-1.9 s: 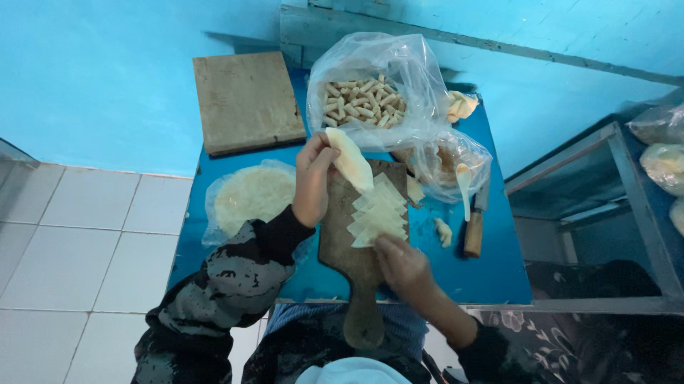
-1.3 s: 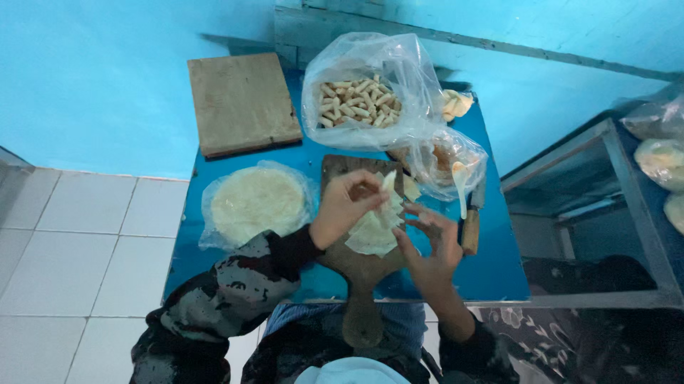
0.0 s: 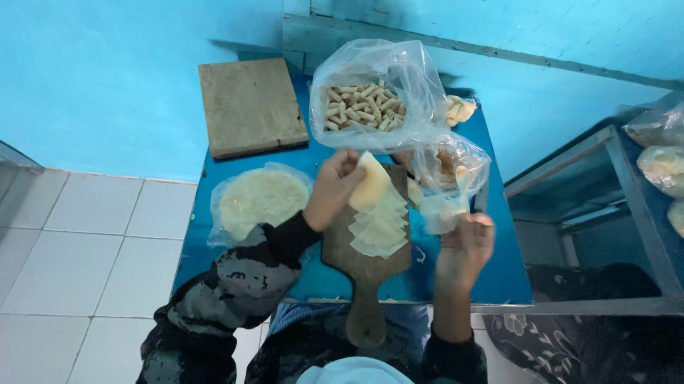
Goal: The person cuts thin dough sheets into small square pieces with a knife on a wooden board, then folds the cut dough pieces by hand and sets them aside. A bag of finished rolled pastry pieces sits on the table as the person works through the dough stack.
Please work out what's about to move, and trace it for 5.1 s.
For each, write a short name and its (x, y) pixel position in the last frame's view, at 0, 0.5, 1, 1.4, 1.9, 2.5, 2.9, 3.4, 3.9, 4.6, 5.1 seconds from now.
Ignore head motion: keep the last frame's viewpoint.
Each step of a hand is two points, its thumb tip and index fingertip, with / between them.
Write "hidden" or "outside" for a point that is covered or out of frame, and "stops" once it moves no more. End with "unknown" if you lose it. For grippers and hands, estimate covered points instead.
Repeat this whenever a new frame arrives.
stack of cut dough wrappers: (370, 182) (342, 192) (333, 194) (337, 189) (328, 190) (316, 191) stops
thin dough wrapper piece: (442, 211) (375, 243) (372, 254) stops
left hand: (364, 171)/(364, 165) (348, 175)/(345, 167) (330, 177)/(326, 174) (331, 180)/(327, 171) (348, 190)/(348, 176) (369, 246)/(369, 199) stops
right hand: (465, 220)/(477, 215) (379, 266)/(384, 255) (374, 269)/(379, 266) (443, 255)/(441, 237) (454, 262)/(448, 243) (404, 256)/(384, 237) (403, 255)/(383, 239) (405, 243)/(385, 222) (402, 242)/(382, 225) (406, 231)/(390, 209) (406, 221)/(383, 198)

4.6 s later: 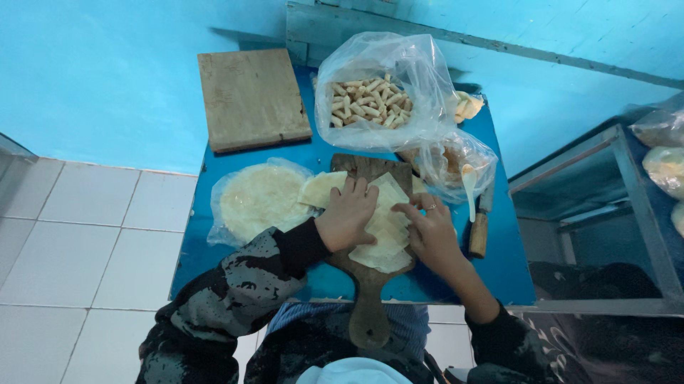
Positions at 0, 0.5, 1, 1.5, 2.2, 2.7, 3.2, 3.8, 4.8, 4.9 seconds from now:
small white plastic spoon: (469, 187) (469, 187) (469, 187) (469, 187) (469, 187) (469, 187) (469, 187) (469, 187) (448, 152) (445, 151)
left hand: (371, 244)/(370, 197) (373, 244)/(372, 196) (372, 245)/(371, 197) (373, 244)/(371, 196) (372, 244)/(368, 200) (369, 242)/(366, 199) (370, 241)/(366, 199) (365, 240)/(362, 197) (351, 250)/(345, 213) (350, 262)/(342, 229)
right hand: (412, 229)/(395, 207) (411, 219)/(389, 195) (414, 216)/(396, 193) (414, 211)/(393, 175) (421, 203)/(398, 169) (405, 213)/(390, 180) (410, 236)/(385, 200) (418, 244)/(394, 224) (448, 157)/(464, 138) (448, 152)/(466, 137)

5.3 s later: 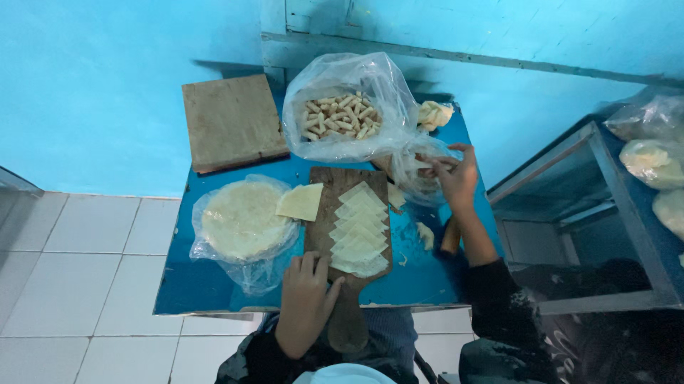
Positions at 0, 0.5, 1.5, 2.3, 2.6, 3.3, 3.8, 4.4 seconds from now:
small white plastic spoon: (427, 163) (449, 170) (405, 224) (428, 178) stops
left hand: (341, 283)/(328, 257) (339, 273)/(333, 264) (348, 266)/(343, 250) (355, 270)/(356, 251) (354, 271)/(358, 254) (358, 274)/(360, 266) (353, 274)/(359, 265) (355, 263)/(353, 258)
right hand: (432, 156)/(447, 143) (476, 172)/(499, 160) (428, 243)/(438, 242) (385, 269)/(403, 244) (385, 267)/(399, 245) (373, 286)/(378, 260) (368, 280)/(377, 256) (366, 277)/(372, 258)

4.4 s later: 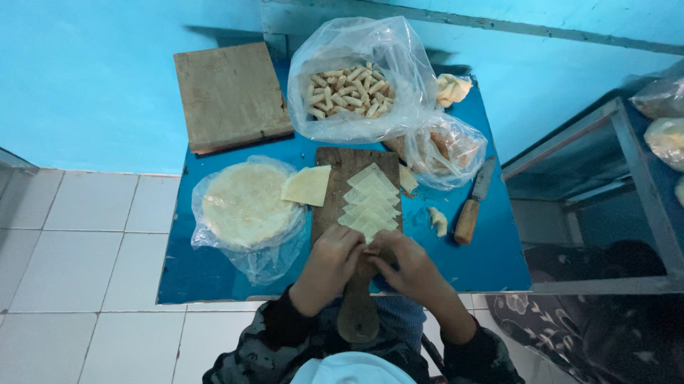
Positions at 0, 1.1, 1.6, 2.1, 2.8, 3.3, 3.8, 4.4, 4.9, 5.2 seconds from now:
thin dough wrapper piece: (368, 247) (369, 241) (368, 237) (382, 230) (394, 58) hidden hidden hidden hidden hidden
small white plastic spoon: (442, 159) (442, 159) (442, 159) (442, 159) (443, 150) (444, 146) (441, 153) (452, 152) (444, 180) (386, 227)
left hand: (363, 248)/(360, 243) (358, 239)/(360, 234) (356, 238)/(361, 228) (374, 236)/(362, 203) (360, 233)/(335, 196) (359, 231)/(341, 201) (354, 237)/(341, 214) (350, 243)/(342, 234) (354, 239)/(349, 224) (353, 232)/(345, 219)
right hand: (373, 261)/(380, 243) (375, 244)/(377, 229) (378, 243)/(374, 228) (383, 231)/(398, 198) (449, 110)/(472, 64) (450, 152)/(460, 128) (452, 150)/(467, 126) (467, 148)/(483, 129) (477, 184)/(495, 163) (418, 231)/(434, 208)

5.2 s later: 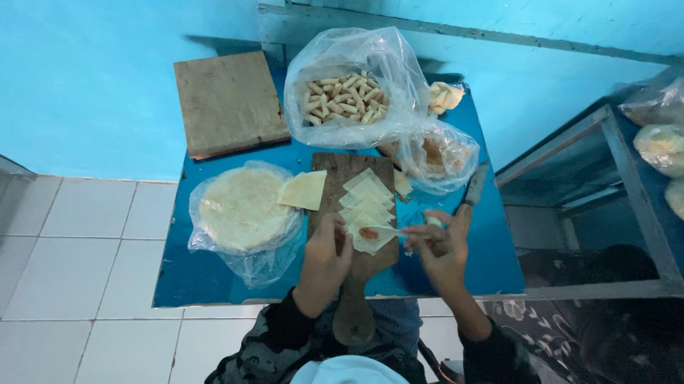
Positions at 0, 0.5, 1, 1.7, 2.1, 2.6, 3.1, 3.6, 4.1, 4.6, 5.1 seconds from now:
small white plastic spoon: (383, 231) (379, 241) (449, 161) (435, 165) stops
left hand: (350, 236)/(342, 223) (353, 236)/(344, 223) (362, 243)/(364, 236) (360, 251)/(366, 243) (362, 244)/(363, 227) (362, 250)/(363, 242) (358, 244)/(363, 239) (357, 239)/(359, 236) (355, 237)/(359, 233) (354, 236)/(354, 231) (351, 240)/(352, 232)
right hand: (414, 234)/(430, 212) (408, 255)/(411, 247) (464, 163)/(479, 138) (387, 238)/(403, 211) (372, 248)/(388, 227) (379, 252)/(379, 235) (377, 242)/(376, 221) (377, 241)/(371, 226) (376, 237)/(366, 208) stops

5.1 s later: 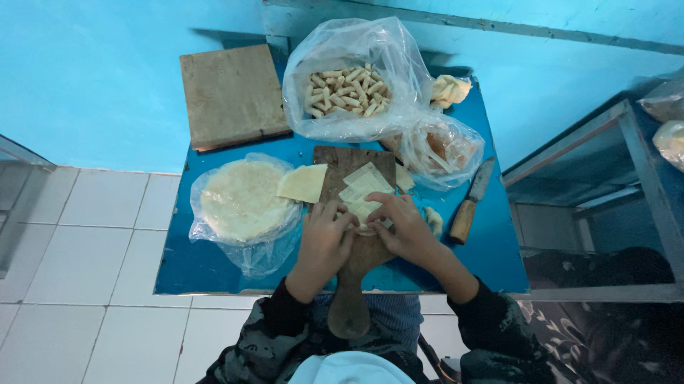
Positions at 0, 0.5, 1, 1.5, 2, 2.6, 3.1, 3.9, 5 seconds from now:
thin dough wrapper piece: (364, 228) (365, 228) (367, 226) (363, 217) (359, 212) (355, 201) (366, 210) hidden hidden
small white plastic spoon: (438, 160) (438, 160) (438, 160) (438, 160) (438, 160) (438, 160) (438, 160) hidden (438, 145)
left hand: (353, 233)/(354, 226) (353, 237)/(351, 232) (358, 232)/(359, 226) (358, 224)/(357, 219) (356, 223)/(356, 216) (349, 211)/(349, 190) (371, 220)/(350, 185) (339, 208)/(323, 185) (342, 212)/(327, 189)
right hand: (374, 227)/(368, 199) (373, 226)/(371, 199) (374, 226)/(372, 198) (372, 225)/(366, 207) (370, 221)/(366, 208) (368, 216)/(359, 198) (377, 217)/(382, 173) (424, 137)/(444, 98) (442, 141)/(460, 125)

